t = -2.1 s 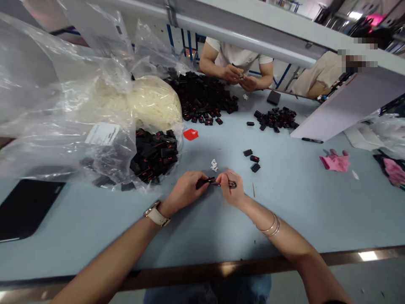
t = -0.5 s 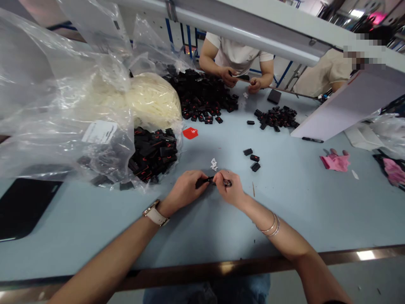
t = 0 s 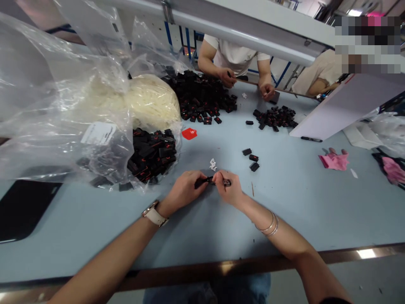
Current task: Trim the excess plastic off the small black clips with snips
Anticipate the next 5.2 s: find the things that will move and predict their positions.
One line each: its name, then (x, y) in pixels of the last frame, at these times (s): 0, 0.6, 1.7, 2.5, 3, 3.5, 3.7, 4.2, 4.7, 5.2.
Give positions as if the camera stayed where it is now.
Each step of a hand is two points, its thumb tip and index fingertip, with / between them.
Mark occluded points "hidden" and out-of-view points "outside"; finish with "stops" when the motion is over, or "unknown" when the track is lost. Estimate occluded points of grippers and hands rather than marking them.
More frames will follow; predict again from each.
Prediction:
metal thread snips: (221, 182) (232, 171) (253, 160) (244, 158) (219, 181) (219, 187) (226, 173) (221, 174) (221, 173) (224, 174)
small black clip: (253, 158) (253, 158) hidden (240, 157) (209, 179) (204, 175) (206, 179) stops
left hand: (206, 183)/(206, 183) (207, 184)/(208, 180) (203, 182)/(204, 181) (203, 182)/(204, 178) (206, 181)/(208, 178) (200, 175)/(206, 174) (203, 177)/(207, 175) (203, 184)/(211, 180) (203, 182)/(206, 178) (203, 181)/(206, 178)
right hand: (216, 174)/(214, 183) (236, 158)/(230, 169) (250, 150)/(241, 156) (239, 161)/(241, 157) (216, 182)/(209, 174) (215, 186)/(204, 179) (224, 174)/(216, 169) (221, 175)/(214, 170) (221, 173)/(216, 170) (222, 175)/(219, 173)

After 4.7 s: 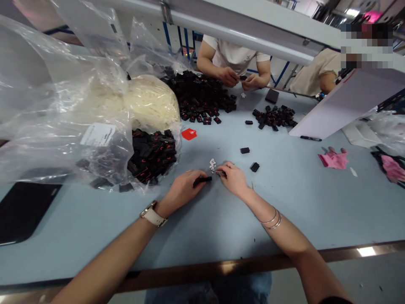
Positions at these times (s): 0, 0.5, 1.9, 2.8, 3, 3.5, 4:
metal thread snips: (221, 173) (224, 173) (218, 176) (220, 183) (219, 185) (217, 184) (219, 190)
small black clip: (205, 179) (205, 178) (211, 189) (204, 184) stops
left hand: (203, 181)/(206, 178) (203, 181)/(205, 177) (184, 173)/(189, 172) (206, 186)/(205, 185) stops
right hand: (221, 173)/(216, 170) (221, 175)/(218, 173) (217, 176)/(211, 173) (218, 182)/(209, 182) (218, 183)/(208, 185) (213, 183)/(208, 183) (213, 187)/(207, 185)

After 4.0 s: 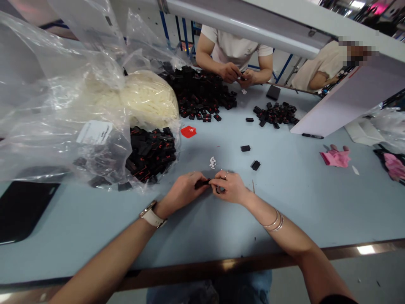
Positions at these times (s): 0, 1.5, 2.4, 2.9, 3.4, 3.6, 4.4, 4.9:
metal thread snips: (220, 188) (228, 172) (221, 180) (218, 182) (217, 184) (219, 181) (215, 185) (224, 181)
small black clip: (204, 182) (192, 159) (203, 178) (203, 180) (204, 180) (205, 179) (203, 179) (207, 180)
left hand: (207, 185)/(205, 185) (195, 163)/(187, 164) (206, 180)/(205, 179) (207, 182)/(206, 182) stops
right hand: (213, 186)/(208, 184) (228, 172)/(219, 170) (216, 179)/(209, 180) (217, 180)/(208, 181) (217, 181)/(208, 180) (219, 180)/(209, 178) (212, 183)/(205, 180) (217, 176)/(210, 174)

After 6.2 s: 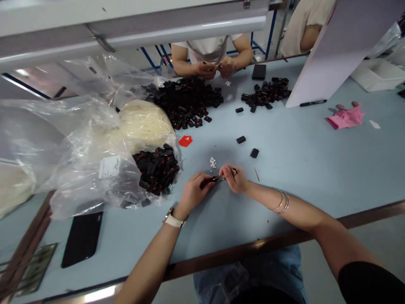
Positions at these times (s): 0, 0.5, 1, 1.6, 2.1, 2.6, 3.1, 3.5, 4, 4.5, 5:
metal thread snips: (227, 175) (227, 175) (225, 176) (224, 176) (226, 172) (229, 172) (228, 172) (223, 174) (225, 171) (227, 168) (230, 165)
right hand: (224, 168)/(220, 178) (223, 170)/(221, 179) (221, 168)/(221, 179) (216, 169)/(218, 178) (217, 170)/(220, 176) (220, 166)/(224, 174) (219, 167)/(223, 175) (215, 169)/(219, 175) (216, 167)/(219, 175) (220, 159)/(225, 170) (224, 155)/(228, 165)

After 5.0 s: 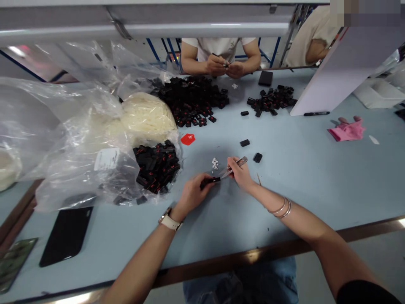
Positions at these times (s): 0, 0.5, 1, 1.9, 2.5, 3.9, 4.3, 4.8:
metal thread snips: (233, 168) (230, 171) (239, 153) (228, 167) (220, 176) (222, 176) (224, 177) (224, 186)
small black clip: (214, 180) (206, 182) hidden hidden hidden hidden hidden hidden
small black clip: (244, 143) (244, 143) (244, 143) (209, 178) (211, 184) (209, 182) stops
right hand: (228, 157)/(230, 167) (222, 163)/(226, 173) (241, 151)/(237, 142) unknown

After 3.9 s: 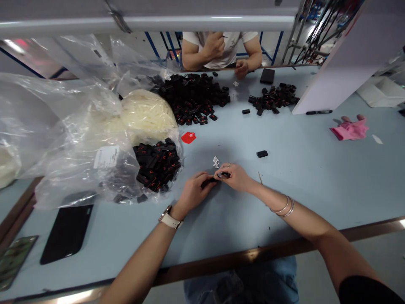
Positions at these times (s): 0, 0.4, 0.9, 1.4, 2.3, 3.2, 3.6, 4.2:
metal thread snips: (223, 175) (225, 176) (225, 185) (224, 172) (225, 178) (222, 184) (225, 182) (223, 185)
right hand: (215, 177)/(214, 179) (221, 176)/(216, 176) (222, 182)/(214, 181) (223, 170)/(219, 169) (224, 176)/(218, 176) (221, 180)/(216, 181) (223, 179)/(214, 178) (220, 182)/(215, 180)

